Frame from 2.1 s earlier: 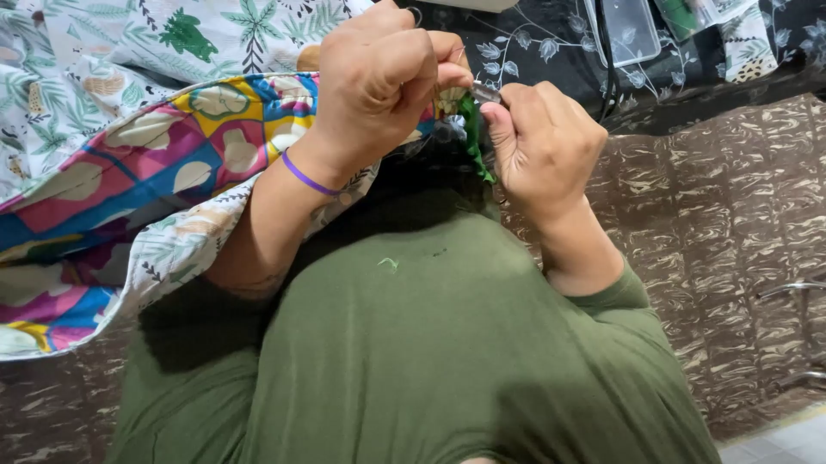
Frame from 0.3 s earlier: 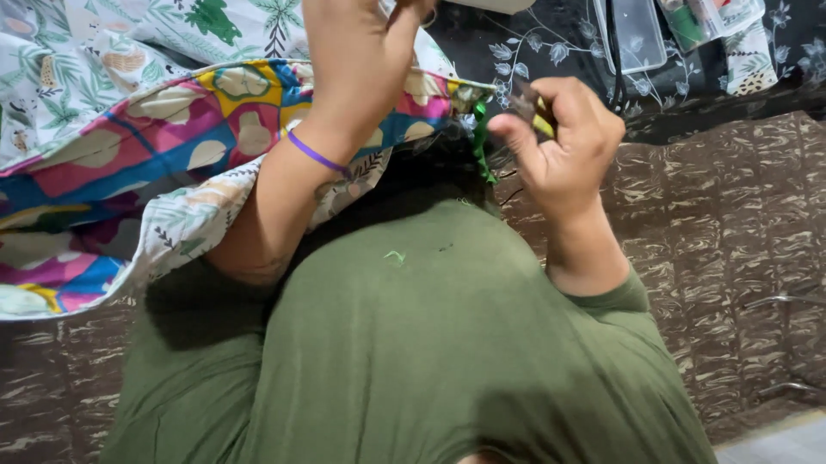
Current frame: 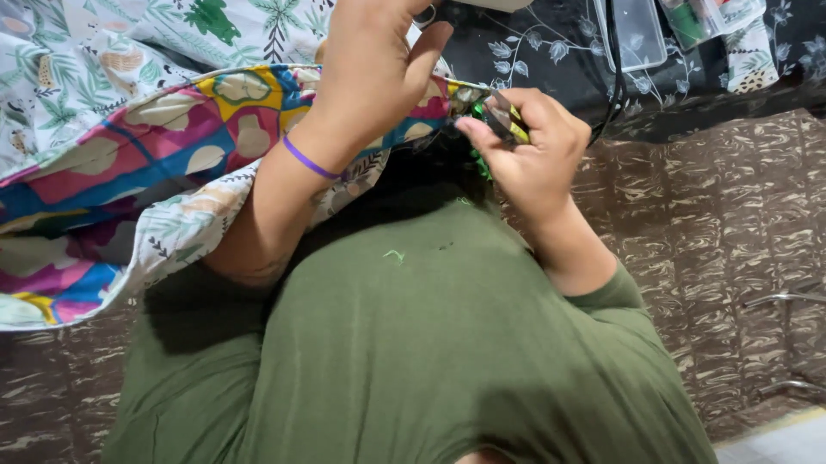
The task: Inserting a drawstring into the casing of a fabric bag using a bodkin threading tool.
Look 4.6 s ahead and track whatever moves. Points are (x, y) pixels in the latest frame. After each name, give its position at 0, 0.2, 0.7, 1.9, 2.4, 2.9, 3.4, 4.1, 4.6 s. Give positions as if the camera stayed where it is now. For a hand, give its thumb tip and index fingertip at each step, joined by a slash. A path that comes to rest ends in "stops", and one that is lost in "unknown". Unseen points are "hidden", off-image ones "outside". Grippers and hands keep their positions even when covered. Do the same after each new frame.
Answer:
leaf-print fabric bag with colorful lining: (194, 119) (196, 118) (194, 119) (206, 116) (206, 119) (196, 121) (195, 112) (167, 148) (234, 136)
yellow thread snips: (508, 121) (499, 107) (516, 89) (485, 99) (482, 100) (498, 105) (515, 97) (513, 73) (523, 56)
green ribbon drawstring: (480, 155) (473, 107) (477, 139) stops
left hand: (440, 28)/(430, 31) (435, 82)/(460, 48) (430, 82)/(455, 77) (468, 50)/(457, 70) (470, 47)/(462, 76) (481, 45)/(467, 63) outside/(404, 5) (406, 57)/(398, 42) (202, 29)/(165, 52)
right hand: (461, 113)/(493, 110) (452, 102)/(479, 91) (470, 87)/(474, 91) (486, 113)/(494, 112) (485, 117)/(495, 105) (497, 121)/(505, 106) (515, 113)/(518, 103) (480, 66)/(481, 84) (496, 57)/(494, 70)

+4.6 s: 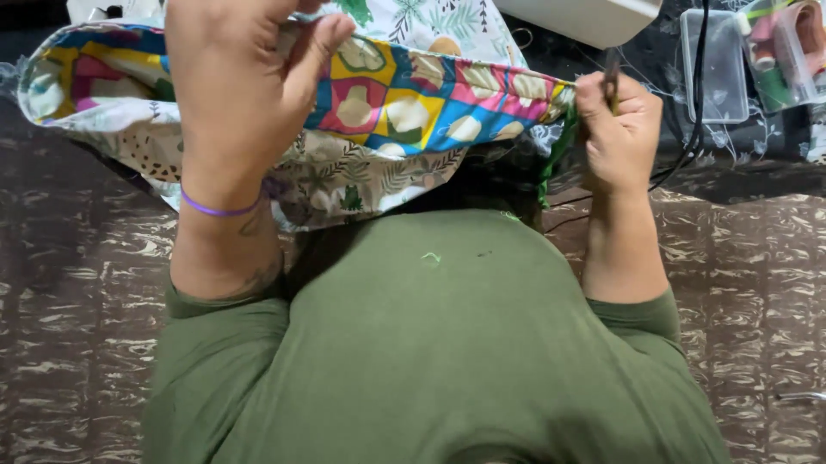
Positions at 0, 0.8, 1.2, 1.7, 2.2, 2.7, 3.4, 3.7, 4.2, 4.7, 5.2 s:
leaf-print fabric bag with colorful lining: (329, 110) (221, 94) (303, 98) (304, 96) (308, 96) (301, 90) (304, 92) (301, 95) (305, 98) (298, 100) (296, 100)
green ribbon drawstring: (555, 155) (559, 177) (559, 177) (559, 177) (559, 177) (571, 132) (621, 133) (580, 180) (567, 193) stops
left hand: (348, 5)/(314, 19) (427, 26)/outside (516, 119)/(480, 131) (515, 130)/(502, 135) (501, 111)/(484, 117) (495, 102)/(480, 104) (496, 111)/(479, 111) (504, 113)/(491, 116) (520, 132)/(502, 134) (516, 137)/(516, 86) (510, 127)/(478, 132)
right hand: (582, 82)/(576, 94) (534, 111)/(540, 111) (540, 121)/(544, 113) (523, 144)/(530, 131) (551, 128)/(568, 113) (559, 129)/(577, 128) (588, 105)/(595, 127) (554, 123)/(551, 117) (521, 144)/(527, 122) (523, 123)/(528, 120) (514, 124)/(522, 124)

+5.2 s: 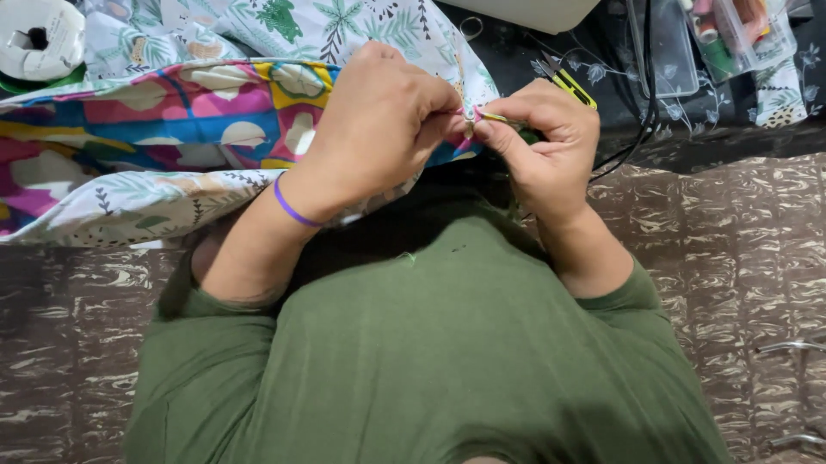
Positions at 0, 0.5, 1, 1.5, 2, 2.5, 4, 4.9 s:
left hand: (471, 121)/(440, 129) (460, 109)/(419, 117) (466, 124)/(446, 127) (468, 142)/(461, 103) (447, 129)/(437, 133) (446, 122)/(407, 123) (475, 145)/(462, 131) (449, 144)/(454, 116)
right hand: (474, 117)/(482, 116) (518, 119)/(519, 108) (477, 119)/(490, 125) (462, 139)/(461, 123) (473, 128)/(478, 122) (501, 114)/(510, 101) (503, 132)/(494, 121) (459, 129)/(460, 141)

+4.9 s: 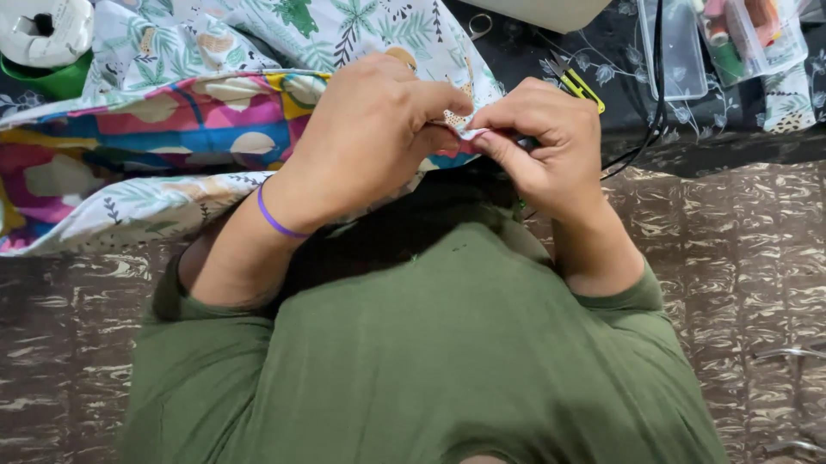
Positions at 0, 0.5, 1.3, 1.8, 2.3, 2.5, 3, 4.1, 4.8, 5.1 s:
leaf-print fabric bag with colorful lining: (252, 116) (246, 113) (243, 112) (218, 114) (242, 105) (244, 102) (246, 103) (228, 96) (303, 71) (305, 112)
left hand: (459, 141)/(465, 112) (444, 121)/(405, 132) (444, 132)/(401, 134) (401, 122)/(387, 132) (417, 136)/(411, 138) (424, 136)/(419, 136) (433, 152)/(417, 101) (413, 138)/(399, 137) (345, 113)/(319, 124) (311, 68)/(295, 86)
right hand: (469, 125)/(470, 138) (481, 123)/(476, 129) (487, 132)/(491, 119) (470, 128)/(468, 134) (439, 136)/(441, 136) (445, 139)/(446, 125) (434, 147)/(431, 136) (419, 142)/(424, 143) (471, 128)/(477, 121) (522, 107)/(533, 82)

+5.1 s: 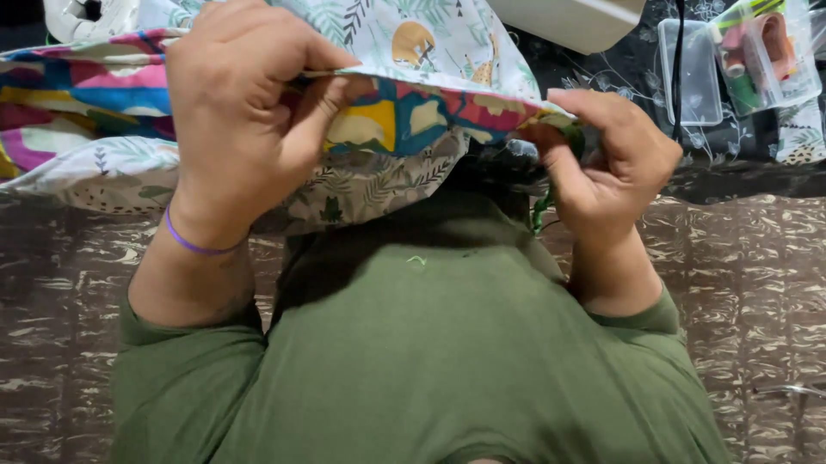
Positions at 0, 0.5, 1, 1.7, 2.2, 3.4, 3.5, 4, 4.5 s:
leaf-print fabric bag with colorful lining: (342, 110) (343, 110) (353, 120) (355, 123) (357, 114) (369, 96) (364, 75) (237, 100) (235, 103)
green ribbon drawstring: (542, 204) (542, 204) (584, 174) (556, 179) (574, 176) (530, 216) stops
left hand: (354, 69)/(338, 85) (346, 49)/(331, 74) (359, 90)/(343, 109) (354, 105)/(337, 114) (347, 97)/(337, 106) (388, 109)/(367, 124) (404, 120)/(381, 125) (417, 148)/(404, 116) (415, 177)/(410, 88)
right hand: (547, 121)/(560, 98) (557, 124)/(552, 121) (580, 123)/(562, 121) (541, 152)/(587, 135) (577, 124)/(591, 138) (505, 130)/(512, 86) (464, 138)/(458, 114) (425, 157)/(424, 146) (416, 165)/(421, 154)

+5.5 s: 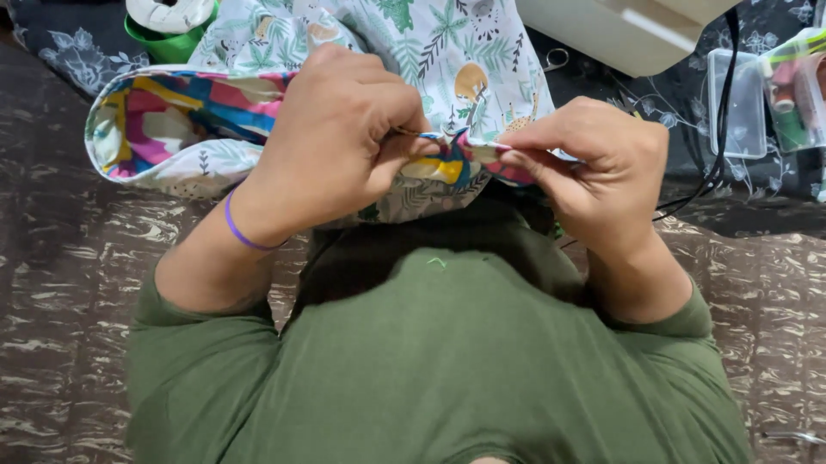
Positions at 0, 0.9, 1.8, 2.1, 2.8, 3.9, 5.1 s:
leaf-print fabric bag with colorful lining: (284, 84) (300, 64) (381, 74) (391, 78) (379, 87) (408, 87) (365, 74)
left hand: (409, 137)/(389, 143) (428, 148)/(442, 121) (396, 113)/(391, 147) (419, 143)/(395, 145) (344, 128)/(338, 131) (427, 114)/(408, 152) (399, 122)/(399, 129)
right hand: (497, 145)/(503, 143) (457, 152)/(457, 149) (447, 153)/(452, 153) (440, 145)/(444, 139) (515, 132)/(529, 118) (482, 170)/(480, 126) (427, 155)/(426, 155)

